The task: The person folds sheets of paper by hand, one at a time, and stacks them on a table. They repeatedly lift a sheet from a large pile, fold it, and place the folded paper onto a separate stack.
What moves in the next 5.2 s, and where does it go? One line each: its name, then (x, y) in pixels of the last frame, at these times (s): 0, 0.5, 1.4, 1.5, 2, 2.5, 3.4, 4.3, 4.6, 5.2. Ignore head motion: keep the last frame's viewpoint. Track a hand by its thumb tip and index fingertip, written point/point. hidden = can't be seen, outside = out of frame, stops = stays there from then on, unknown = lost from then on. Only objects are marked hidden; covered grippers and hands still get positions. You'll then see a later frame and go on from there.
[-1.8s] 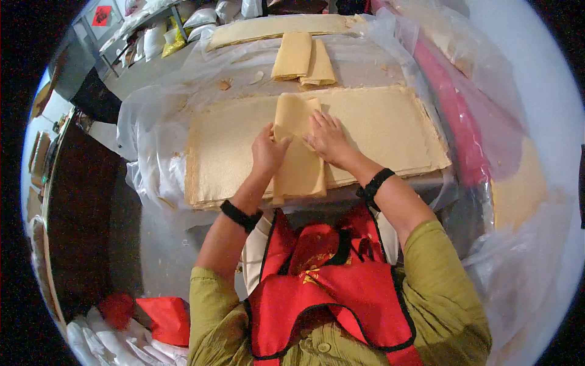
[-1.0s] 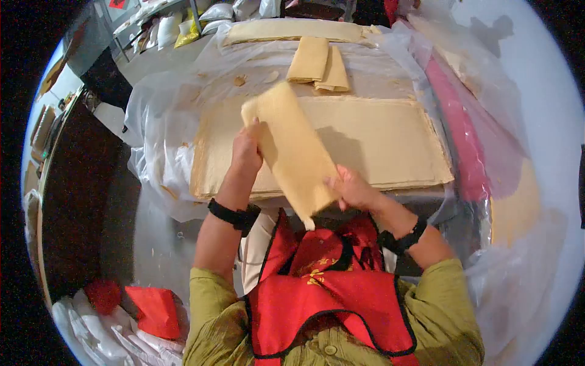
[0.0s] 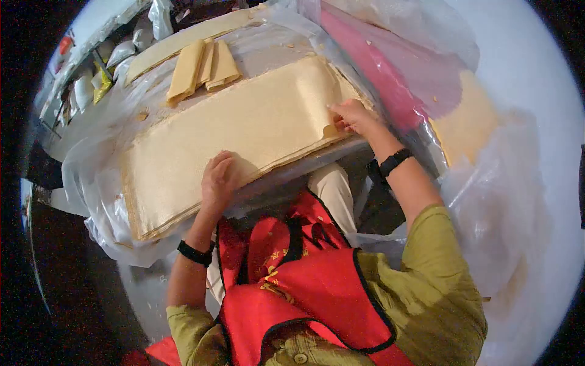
yellow paper sheet: (247, 137) (234, 95) (185, 143) (174, 141) (131, 106) (200, 146) (221, 138) (248, 121) (248, 124) (253, 114)
left hand: (234, 171)/(230, 160) (207, 145)/(214, 147) (208, 191)/(207, 185) (229, 189)/(226, 179) (164, 155)/(174, 145) (155, 164)/(161, 148) (160, 154)/(172, 139) (242, 141)/(232, 128) (243, 144)/(230, 136) (231, 110)/(234, 108)
right hand: (327, 108)/(333, 113) (235, 122)/(244, 115) (212, 119)/(217, 118) (185, 112)/(190, 113) (151, 53)/(150, 60) (270, 127)/(272, 127) (287, 126)/(289, 123) (258, 174)/(249, 157) (268, 122)/(268, 108) (267, 140)/(259, 126)

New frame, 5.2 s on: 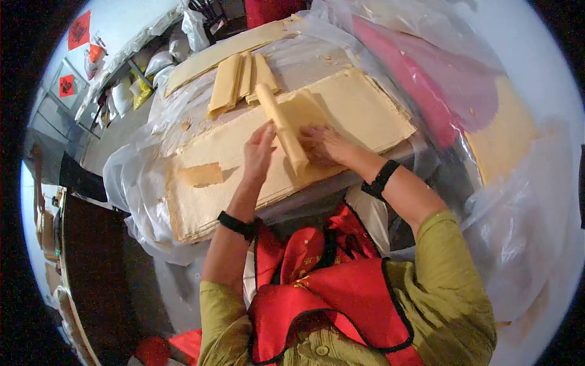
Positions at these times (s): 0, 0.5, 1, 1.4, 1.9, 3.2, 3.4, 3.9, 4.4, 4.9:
yellow paper sheet: (292, 128) (305, 136) (309, 135) (307, 135) (290, 124) (297, 68) stops
yellow paper sheet: (233, 165) (233, 165) (233, 165) (233, 165) (233, 165) (304, 143) (306, 144) (301, 141) (287, 139) (279, 135)
left hand: (271, 126)/(273, 124) (330, 136)/(324, 118) (317, 130)/(309, 116) (296, 131)/(293, 129) (237, 124)/(243, 124) (258, 170)/(248, 155) (255, 169)/(248, 155) (251, 168)/(241, 157) (331, 126)/(320, 123) (306, 129)/(307, 134)
right hand: (307, 154)/(299, 140) (325, 123)/(309, 126) (333, 143)/(330, 125) (324, 146)/(327, 125) (314, 138)/(314, 130) (404, 136)/(403, 137) (401, 135)/(399, 138) (376, 133)/(379, 130) (334, 152)/(337, 144) (347, 119)/(352, 114)

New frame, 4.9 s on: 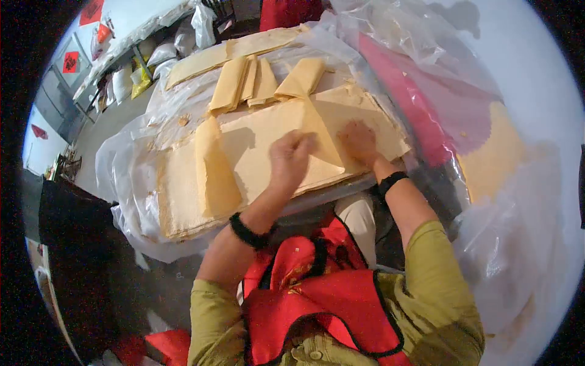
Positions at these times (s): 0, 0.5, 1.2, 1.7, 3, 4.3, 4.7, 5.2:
yellow paper sheet: (279, 142) (258, 156) (260, 151) (268, 148) (294, 140) (302, 126) (289, 109) (273, 94)
left hand: (309, 138)/(308, 144) (250, 187)/(253, 189) (230, 172)/(226, 157) (289, 176)/(287, 159) (311, 140)/(301, 122) (292, 123)/(286, 122) (260, 99)/(263, 93) (243, 84)/(251, 79)
right hand: (345, 133)/(350, 129) (292, 161)/(294, 141) (291, 165)/(290, 147) (282, 140)/(278, 120) (295, 135)/(286, 133) (316, 123)/(319, 116) (315, 128)/(309, 123) (327, 135)/(327, 116)

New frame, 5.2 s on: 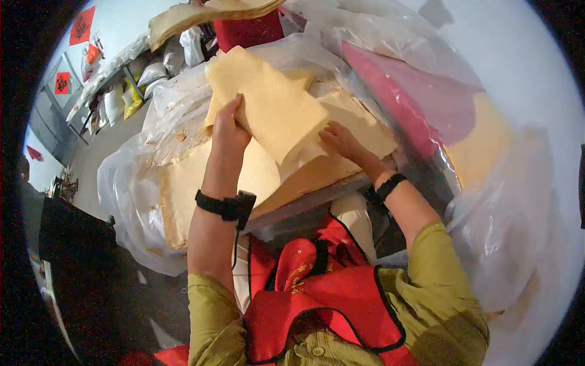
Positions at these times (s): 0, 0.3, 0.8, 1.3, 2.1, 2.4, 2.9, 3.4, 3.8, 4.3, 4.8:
yellow paper sheet: (267, 105) (286, 94) (269, 65) (283, 167) (289, 195) (288, 182) (250, 183) (259, 88) stops
yellow paper sheet: (270, 178) (285, 162) (285, 165) (271, 168) (271, 168) (271, 168) (271, 168) (271, 168) (271, 168) (271, 168) (279, 162)
left hand: (239, 96)/(246, 92) (270, 79)/(268, 77) (239, 41)/(242, 42) (255, 168)/(262, 162) (207, 150)/(200, 132) (192, 153)/(208, 146) (196, 162)/(203, 161) (168, 223)/(174, 223) (190, 248)/(193, 243) (249, 220)/(250, 214) (279, 188)/(280, 185)
right hand: (320, 139)/(318, 122) (319, 161)/(327, 129) (331, 156)/(324, 145) (286, 148)/(276, 147) (279, 195)/(273, 189) (268, 164)/(269, 166) (262, 199)/(260, 195) (273, 114)/(279, 113) (284, 196)/(279, 172) (325, 188)/(322, 169) (367, 129)/(377, 136)

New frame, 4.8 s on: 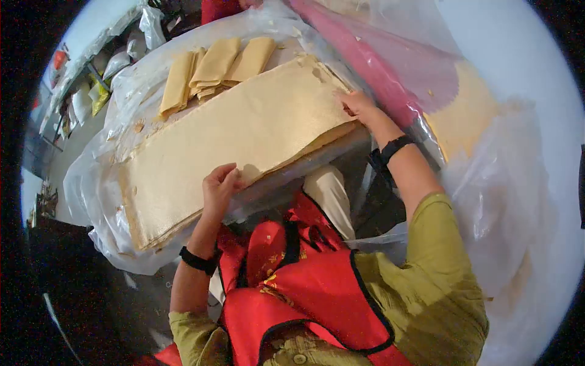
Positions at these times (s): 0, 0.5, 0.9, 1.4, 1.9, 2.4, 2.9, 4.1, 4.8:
yellow paper sheet: (245, 137) (241, 133) (243, 110) (241, 135) (206, 149) (210, 146) (183, 108) (251, 123) (229, 121)
left hand: (234, 171)/(235, 166) (233, 169)/(234, 166) (231, 132)/(236, 134) (190, 162)/(192, 162) (147, 187)/(149, 186) (182, 205)/(176, 198) (171, 167)/(176, 156) (237, 171)/(238, 148) (207, 140)/(218, 149)
right hand: (332, 96)/(343, 103) (319, 103)/(330, 100) (239, 148)/(244, 144) (247, 133)/(266, 133) (243, 122)/(262, 133) (210, 143)/(215, 141) (127, 97)/(132, 95) (275, 126)/(275, 122) (222, 151)/(222, 129)

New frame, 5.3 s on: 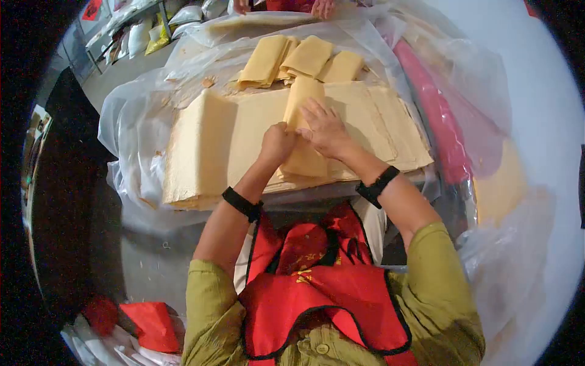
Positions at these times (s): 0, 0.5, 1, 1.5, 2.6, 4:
yellow paper sheet: (305, 128) (307, 136) (313, 143) (312, 135) (261, 61) (261, 61)
left hand: (295, 133)/(288, 132) (284, 148)/(284, 130) (290, 150)/(289, 132) (287, 154)/(284, 140) (207, 186)/(204, 189) (260, 169)/(262, 153)
right hand: (304, 129)/(305, 105) (293, 126)/(291, 105) (295, 108)/(304, 90) (311, 151)/(320, 133) (295, 166)/(291, 148) (278, 143)/(274, 145)

